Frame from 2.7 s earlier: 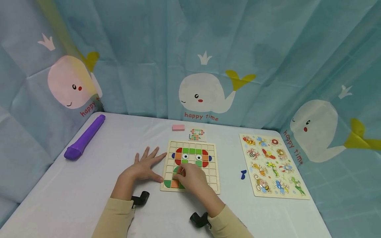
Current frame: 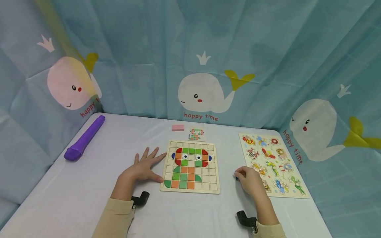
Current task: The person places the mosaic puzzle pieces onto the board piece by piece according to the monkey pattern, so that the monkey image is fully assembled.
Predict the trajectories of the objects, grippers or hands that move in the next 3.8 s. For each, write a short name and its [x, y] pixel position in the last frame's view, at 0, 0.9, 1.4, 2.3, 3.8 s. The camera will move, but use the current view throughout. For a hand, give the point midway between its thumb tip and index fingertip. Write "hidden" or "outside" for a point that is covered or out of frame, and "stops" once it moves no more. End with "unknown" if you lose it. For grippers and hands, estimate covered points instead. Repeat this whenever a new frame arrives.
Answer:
blue semicircle mosaic piece: [236, 177] [211, 172] [193, 171] [169, 175] [166, 176]
right hand: [232, 176] [206, 170] [190, 169] [164, 174] [183, 169]

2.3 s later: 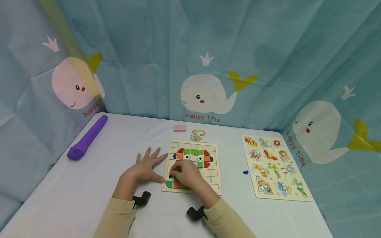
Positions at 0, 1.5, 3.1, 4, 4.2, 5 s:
blue semicircle mosaic piece: [245, 173] [245, 173] hidden [245, 172] [246, 172] [233, 165]
right hand: [166, 174] [185, 169] [236, 169] [241, 174] [242, 174] [228, 163]

